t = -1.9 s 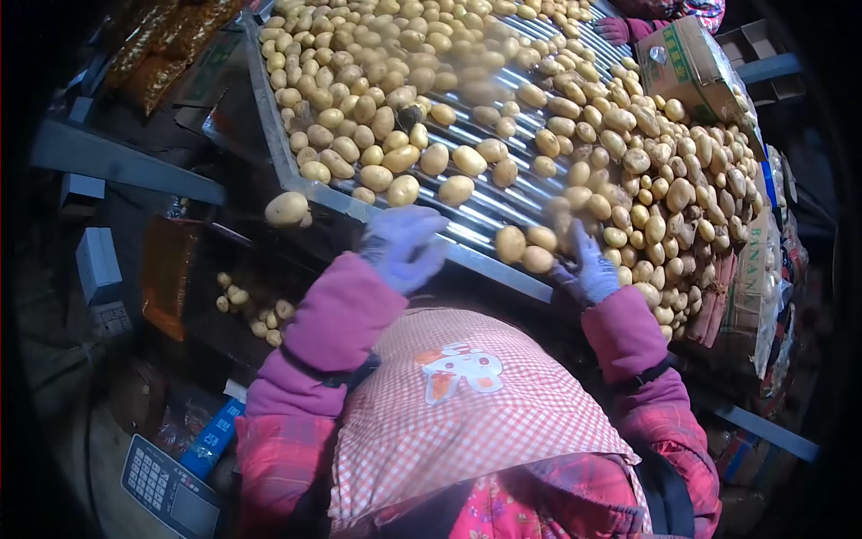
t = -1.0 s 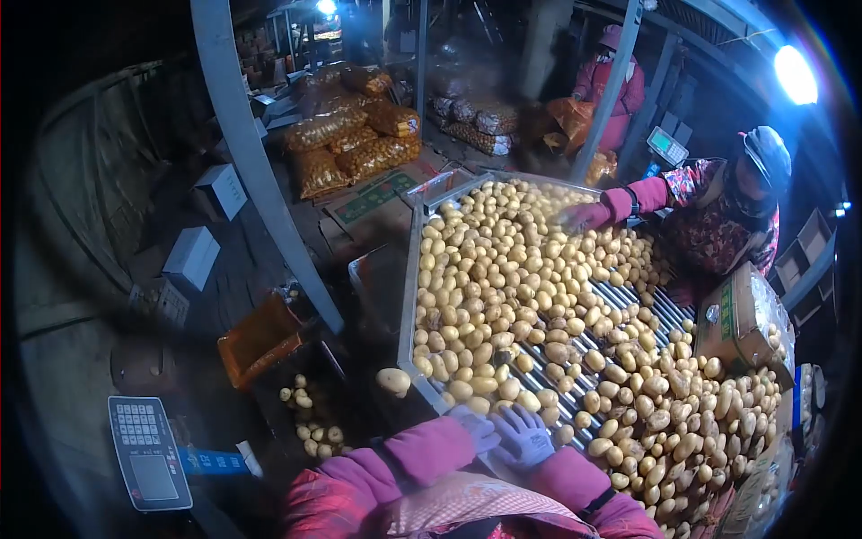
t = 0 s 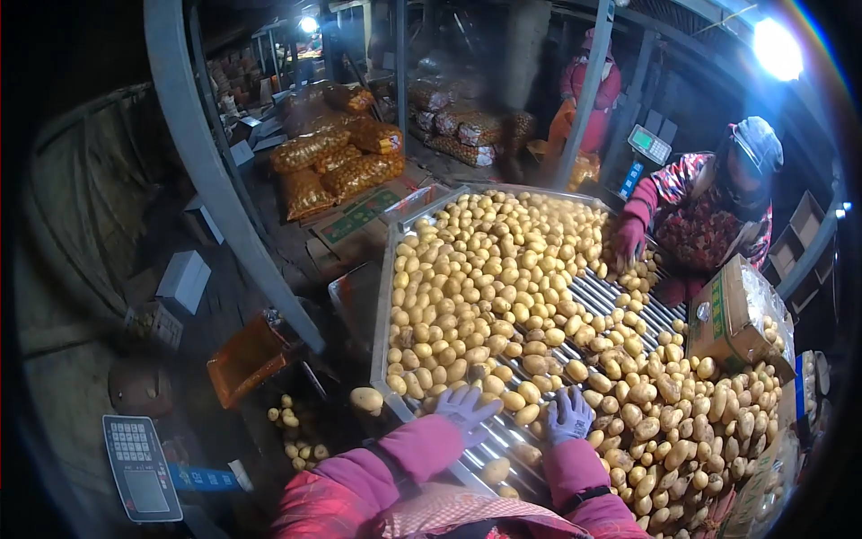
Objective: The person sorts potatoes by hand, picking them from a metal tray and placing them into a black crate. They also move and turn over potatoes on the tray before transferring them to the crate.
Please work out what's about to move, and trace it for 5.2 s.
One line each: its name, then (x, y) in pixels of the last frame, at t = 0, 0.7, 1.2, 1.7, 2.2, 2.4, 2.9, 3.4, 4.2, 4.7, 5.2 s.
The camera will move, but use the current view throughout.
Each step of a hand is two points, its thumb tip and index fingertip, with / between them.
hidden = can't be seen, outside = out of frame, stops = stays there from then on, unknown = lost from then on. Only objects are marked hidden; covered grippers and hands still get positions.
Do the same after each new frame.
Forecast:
left hand: (486, 432)/(500, 405) (486, 431)/(501, 404) (486, 432)/(501, 403) (485, 431)/(501, 403) (486, 431)/(502, 402) (489, 433)/(503, 405) (488, 436)/(498, 417) (486, 442)/(497, 411) (477, 432)/(483, 409) (477, 423)/(482, 402) (478, 408)/(474, 409)
right hand: (552, 407)/(562, 391) (554, 406)/(562, 392) (554, 404)/(563, 392) (555, 404)/(564, 392) (557, 404)/(565, 391) (557, 402)/(565, 390) (557, 403)/(564, 389) (539, 400)/(556, 383) (505, 387)/(507, 367) (508, 358)/(513, 345) (534, 333)/(538, 319)

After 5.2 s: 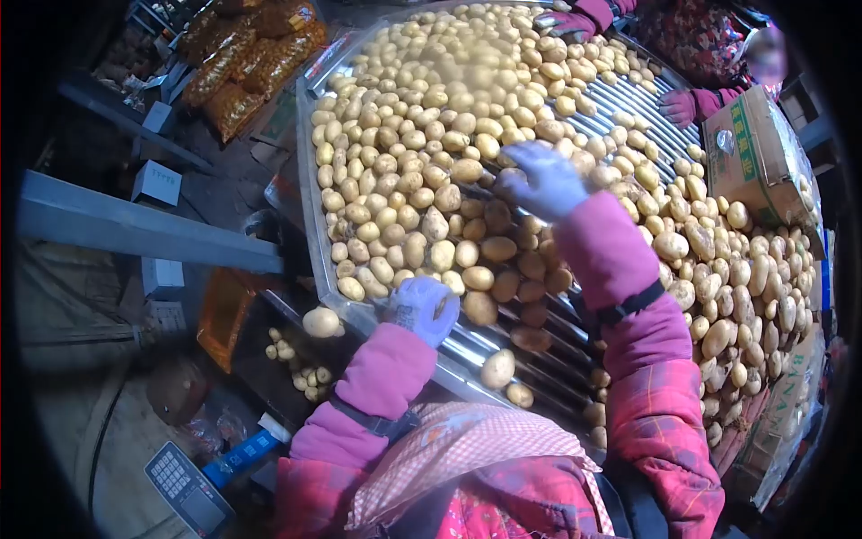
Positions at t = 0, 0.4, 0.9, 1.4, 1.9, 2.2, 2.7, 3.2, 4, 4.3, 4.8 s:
round tan potato: hidden hidden hidden hidden (433, 321) (447, 311) (452, 312) (440, 320) (374, 371) (298, 413) (266, 400)
oval yellow potato: hidden hidden hidden hidden hidden hidden (530, 196) (459, 260) (358, 333) (277, 390) hidden
pale yellow potato: hidden hidden hidden hidden hidden hidden hidden (486, 230) (381, 342) (294, 389) hidden
left hand: (454, 299)/(448, 301) (454, 296)/(449, 290) (455, 298)/(450, 299) (452, 298)/(450, 294) (423, 283)/(445, 284) (415, 276)/(442, 268) (399, 274)/(443, 266) (420, 285)/(440, 262) (347, 349)/(375, 322) (267, 397)/(285, 385) (247, 398)/(255, 383)
right hand: (507, 177)/(509, 155) (525, 157)/(530, 135) (521, 253)/(511, 221) (534, 166)/(539, 136) (498, 248)/(490, 219) (526, 194)/(537, 160) (542, 162)/(520, 159) (503, 226)/(464, 215) (399, 349)/(384, 305) (411, 345)/(402, 321) (402, 366)/(377, 340)

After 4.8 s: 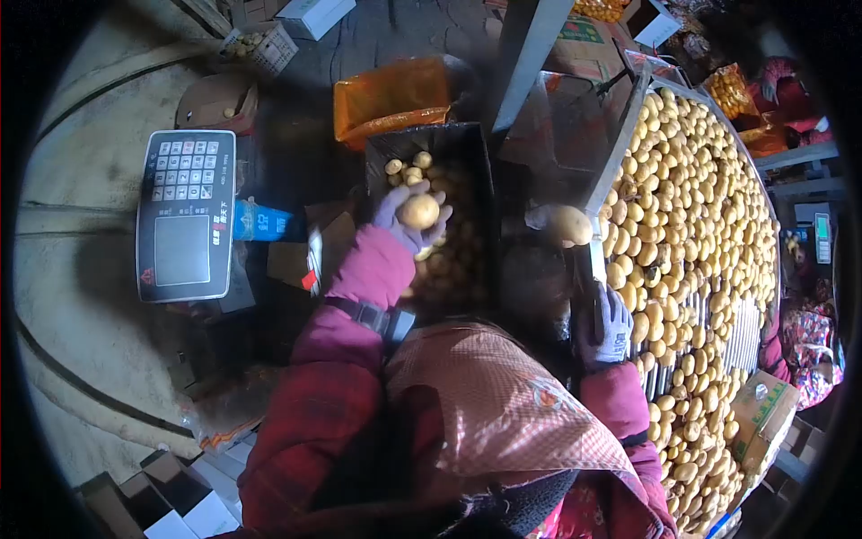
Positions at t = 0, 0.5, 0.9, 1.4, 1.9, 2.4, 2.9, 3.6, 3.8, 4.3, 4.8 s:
round blemished potato: hidden hidden hidden hidden (677, 285) (638, 291) (631, 293) (643, 317) (647, 327) (640, 341) (629, 366)
oval golden potato: hidden hidden hidden hidden hidden hidden (653, 293) (661, 309) (666, 317) (665, 326) (651, 352)
left hand: (401, 190)/(424, 186) (416, 85)/(442, 90) (630, 242)/(636, 257) (649, 282)/(647, 291) (660, 277)/(653, 277) (647, 268)/(651, 283) (651, 269)/(658, 276) (662, 304)/(665, 300) (664, 313)/(668, 305) (663, 327)/(664, 314) (656, 345)/(641, 360)
right hand: (584, 315)/(599, 285) (584, 316)/(604, 284) (583, 319)/(603, 294) (673, 290)/(688, 278) (693, 295)/(690, 274) (681, 259)/(690, 245) (711, 316)/(714, 298) (668, 328)/(675, 309) (675, 324)/(664, 302) (672, 336)/(669, 310) (669, 345)/(655, 332)

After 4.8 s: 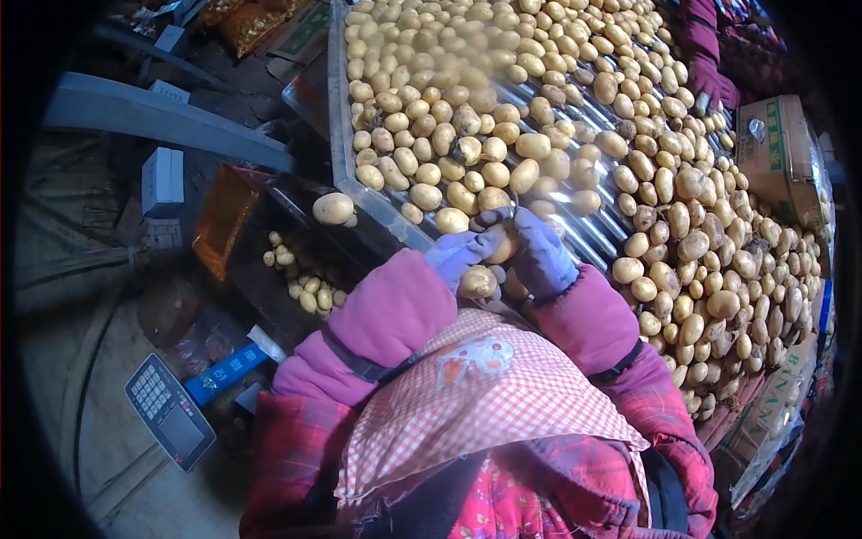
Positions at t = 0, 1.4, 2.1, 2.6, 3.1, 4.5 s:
round blemished potato: (477, 283) (431, 230) (433, 228) (410, 236) (367, 210) (451, 228)
oval golden potato: (500, 243) (432, 184) (431, 182) (406, 192) (366, 166) (468, 180)
large pale potato: hidden (491, 223) (468, 223) (433, 235) (375, 205) (494, 224)
left hand: (489, 234)/(501, 259) (401, 183)/(446, 178) (413, 186)/(460, 172) (385, 194)/(443, 192) (332, 168)/(372, 147) (450, 177)/(479, 172)
right hand: (520, 213)/(490, 215) (514, 199)/(493, 212) (483, 222)/(479, 178) (487, 225)/(484, 186) (491, 218)/(487, 181) (527, 151)/(521, 128)

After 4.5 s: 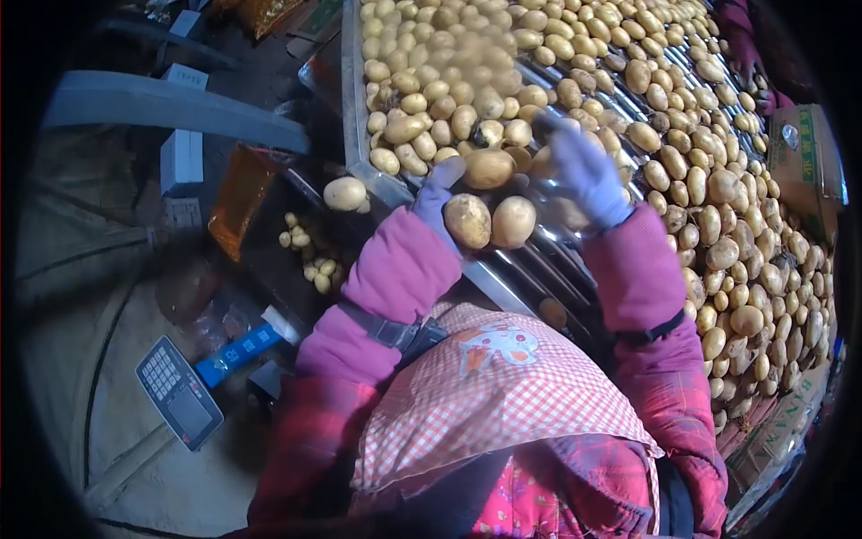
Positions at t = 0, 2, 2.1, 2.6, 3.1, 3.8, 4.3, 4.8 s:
long yellow potato: hidden hidden hidden (547, 176) (457, 167) (403, 199) (359, 227) (329, 334)
oval yellow potato: hidden (497, 199) (497, 199) (497, 199) (497, 199) (522, 190) (424, 154) (348, 290)
brownish potato: hidden hidden (568, 215) (568, 215) (559, 210) (556, 207) (565, 191) (397, 209)
left hand: (467, 166)/(500, 160) (292, 279)/(284, 267) (272, 258)/(271, 261) (544, 212)/(565, 176) (451, 145)/(472, 138) (530, 215)/(533, 196) (303, 183)/(351, 153) (296, 304)/(319, 299)
right hand: (554, 140)/(548, 114) (592, 233)/(585, 214) (593, 254)/(590, 247) (546, 292)/(550, 285) (570, 240)/(577, 207) (563, 237)/(566, 193) (562, 223)/(555, 180) (360, 235)/(359, 212)

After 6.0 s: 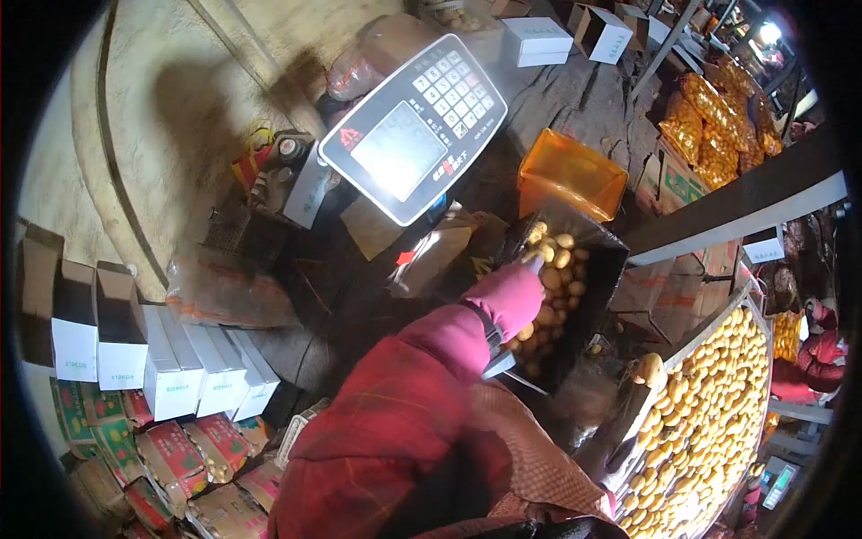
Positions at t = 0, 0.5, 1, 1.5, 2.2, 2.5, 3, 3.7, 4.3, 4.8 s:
round yellow potato: hidden hidden hidden hidden (680, 474) (656, 449) (663, 456) (658, 453) (652, 446) (665, 446)
pale oval potato: hidden hidden hidden hidden hidden hidden (669, 466) (668, 453) (665, 445) (677, 441)
left hand: (541, 284)/(543, 288) (563, 296)/(563, 303) (632, 460)/(643, 456) (637, 469)/(653, 466) (680, 453)/(675, 443) (677, 435)/(666, 444) (681, 457)/(674, 459) (680, 446)/(669, 456) (679, 434)/(666, 447) (688, 433)/(674, 447)
right hand: (613, 438)/(639, 430) (604, 449)/(636, 440) (619, 507)/(632, 513) (657, 471)/(667, 475) (681, 473)/(682, 470) (667, 453)/(680, 451) (681, 462)/(683, 459) (677, 487)/(691, 488) (667, 510)/(667, 510) (677, 483)/(684, 483)

